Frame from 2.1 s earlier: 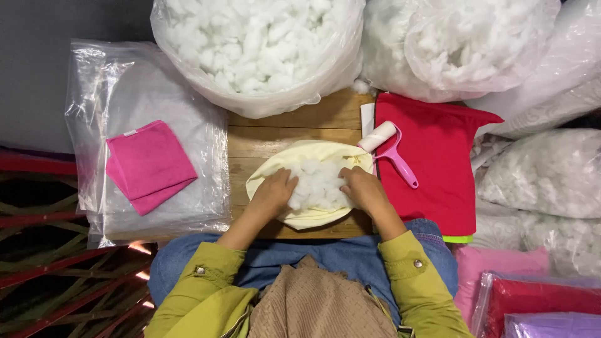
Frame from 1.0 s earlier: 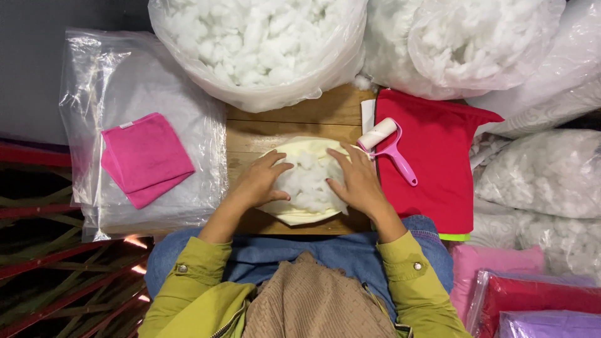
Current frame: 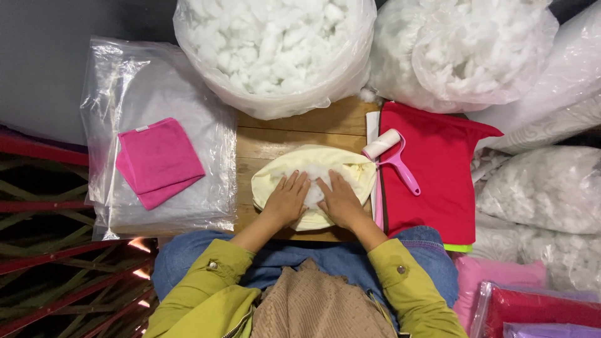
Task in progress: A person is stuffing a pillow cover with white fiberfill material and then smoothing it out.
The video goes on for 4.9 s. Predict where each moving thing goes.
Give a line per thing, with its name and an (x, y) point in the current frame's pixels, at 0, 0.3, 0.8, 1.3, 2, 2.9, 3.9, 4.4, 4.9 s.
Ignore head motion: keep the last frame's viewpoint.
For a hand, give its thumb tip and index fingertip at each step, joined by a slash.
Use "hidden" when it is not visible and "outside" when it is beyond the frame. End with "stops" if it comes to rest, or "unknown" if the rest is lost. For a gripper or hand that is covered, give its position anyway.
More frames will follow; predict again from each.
white fiberfill pile: (315, 186) (312, 184) (322, 192) (322, 192) (322, 192) (312, 206) (302, 201) (316, 195) (323, 192)
handful of white fiberfill: hidden hidden hidden (312, 60) (318, 37) (312, 193) hidden hidden hidden
left hand: (306, 208)/(308, 181) (310, 205)/(303, 173) (315, 138)/(308, 102) (295, 78)/(297, 74) (297, 63)/(304, 33) (292, 214)/(299, 199) (288, 208)/(294, 210) (311, 207)/(310, 197) (312, 209)/(313, 182)
right hand: (319, 202)/(318, 179) (316, 197)/(314, 173) (328, 156)/(323, 125) (331, 82)/(320, 69) (341, 51)/(335, 31) (334, 202)/(329, 194) (323, 209)/(314, 187) (318, 202)/(315, 177) (342, 206)/(324, 178)

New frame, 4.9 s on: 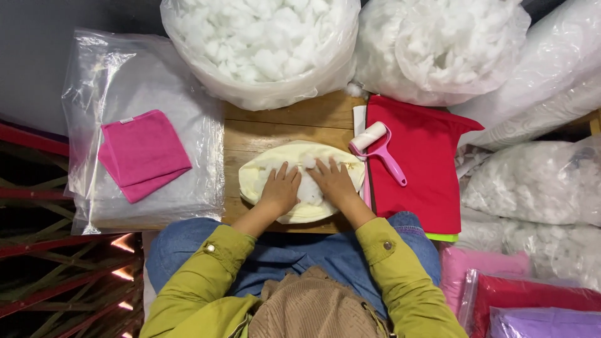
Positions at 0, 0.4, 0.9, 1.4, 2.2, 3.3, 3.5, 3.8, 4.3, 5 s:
handful of white fiberfill: hidden hidden hidden hidden hidden hidden hidden (297, 40) (316, 130) (308, 171)
left hand: (298, 200)/(298, 174) (301, 194)/(302, 182) (289, 180)/(291, 179) (297, 200)/(294, 168) (269, 177)/(283, 157) (302, 157)/(298, 131) (282, 88)/(280, 45) (281, 57)/(285, 56) (290, 134)/(290, 129) (286, 180)/(289, 168)
right hand: (327, 196)/(310, 170) (336, 193)/(331, 173) (343, 182)/(339, 161) (329, 194)/(316, 169) (323, 177)/(303, 153) (327, 167)/(326, 142) (315, 98)/(317, 64) (310, 51)/(308, 49) (350, 130)/(346, 120) (332, 181)/(322, 168)

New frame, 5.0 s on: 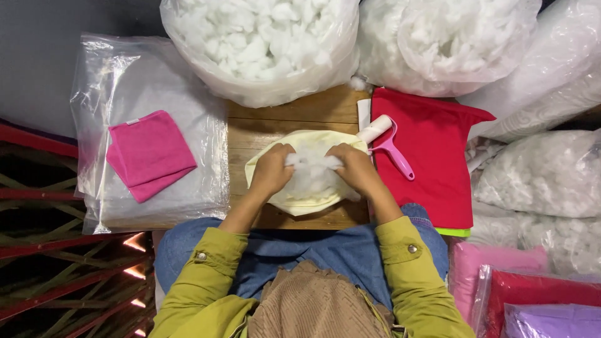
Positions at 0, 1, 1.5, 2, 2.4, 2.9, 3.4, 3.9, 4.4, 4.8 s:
white fiberfill pile: (310, 180) (308, 173) (306, 170) (313, 170) (318, 171) (323, 177) (309, 179) (307, 178) (315, 177) (314, 175)
left hand: (291, 170)/(293, 158) (287, 173)/(288, 170) (284, 187)/(285, 181) (303, 187)/(303, 163) (312, 186)/(306, 172) (312, 202)/(314, 165) (291, 201)/(294, 154) (300, 193)/(297, 162) (296, 201)/(295, 163) (292, 205)/(293, 150)
right hand: (337, 170)/(326, 157) (330, 182)/(316, 165) (323, 163)/(319, 157) (325, 173)/(324, 153) (326, 167)/(329, 153) (334, 153)/(337, 142) (321, 177)/(317, 174) (318, 198)/(307, 170) (331, 197)/(329, 181) (337, 177)/(335, 172)

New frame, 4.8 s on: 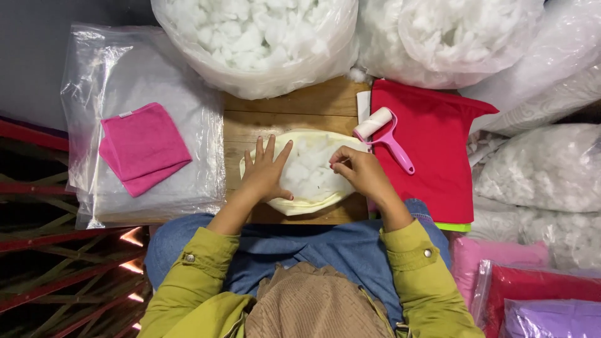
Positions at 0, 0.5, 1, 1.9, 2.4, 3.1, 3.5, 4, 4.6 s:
handful of white fiberfill: hidden hidden hidden (296, 33) (315, 90) (303, 166) hidden hidden hidden
left hand: (289, 199)/(289, 143) (272, 179)/(293, 147) (300, 185)/(298, 158) (290, 57)/(283, 16) (282, 92)/(289, 87) (290, 179)/(294, 168) (275, 171)/(279, 172) (300, 182)/(296, 163) (300, 165)/(296, 164)
right hand: (334, 171)/(332, 165) (335, 185)/(330, 173) (324, 168)/(322, 163) (311, 53)/(303, 19) (355, 99)/(339, 86) (313, 174)/(306, 164) (339, 175)/(324, 160) (323, 185)/(311, 163) (350, 159)/(348, 153)

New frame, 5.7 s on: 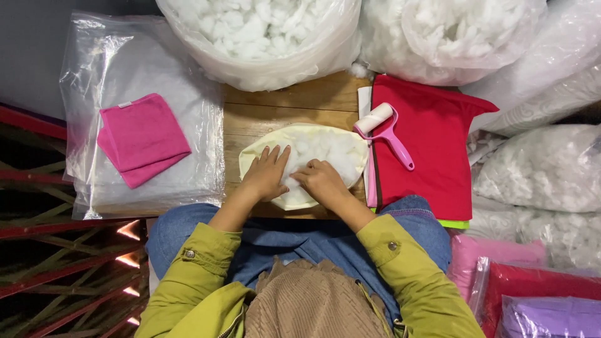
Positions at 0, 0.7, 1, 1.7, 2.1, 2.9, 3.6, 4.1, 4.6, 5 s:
white fiberfill pile: (315, 161) (304, 166) (303, 160) (302, 164) (313, 165) (311, 165) (309, 167) (304, 162) (304, 162) (311, 170)
small white fiberfill tuft: hidden hidden hidden (247, 131) (247, 131) (247, 131) (247, 131) (249, 121) (256, 118) hidden
left hand: (286, 190)/(287, 149) (293, 177)/(286, 144) (272, 167)/(271, 164) (298, 167)/(294, 140) (310, 178)/(303, 142) (318, 184)/(317, 149) (313, 170)/(301, 144) (247, 130)/(245, 118) (253, 118)/(252, 119) (309, 178)/(306, 152)
right hand: (298, 181)/(294, 179) (320, 168)/(311, 147) (303, 184)/(298, 180) (306, 166)/(301, 144) (332, 158)/(334, 135) (344, 161)/(342, 152) (319, 167)/(320, 146) (264, 127)/(257, 117) (274, 107)/(269, 108) (316, 169)/(315, 150)

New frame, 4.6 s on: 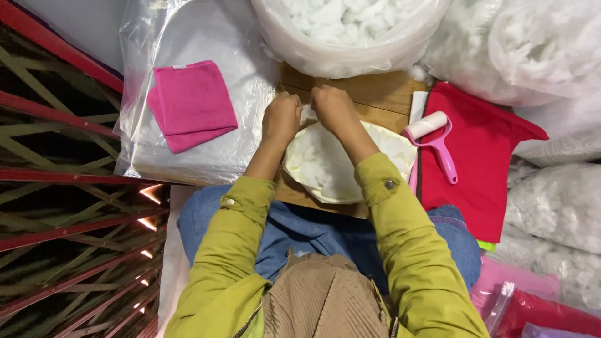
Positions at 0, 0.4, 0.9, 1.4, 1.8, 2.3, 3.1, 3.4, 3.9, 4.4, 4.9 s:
white fiberfill pile: (338, 163) (350, 173) (348, 168) (353, 160) (353, 160) (353, 160) (340, 178) (340, 178) (350, 178) (355, 171) (347, 174)
handful of white fiberfill: hidden hidden hidden hidden outside (377, 22) (342, 171) hidden hidden hidden hidden
left hand: (299, 110)/(297, 111) (345, 181)/(347, 154) (340, 172)/(338, 145) (352, 93)/(353, 47) outside (351, 28)/(371, 4) (340, 197)/(331, 167) (322, 182)/(325, 179) (326, 172)/(328, 160) (328, 153)/(331, 158) (331, 176)/(338, 166)
right hand: (321, 102)/(317, 103) (352, 173)/(354, 153) (351, 169)/(352, 146) (366, 108)/(369, 75) outside (393, 25)/(390, 15) (353, 177)/(355, 165) (347, 174)/(345, 165) (369, 185)/(376, 160) (378, 170)/(376, 157) (356, 180)/(349, 165)

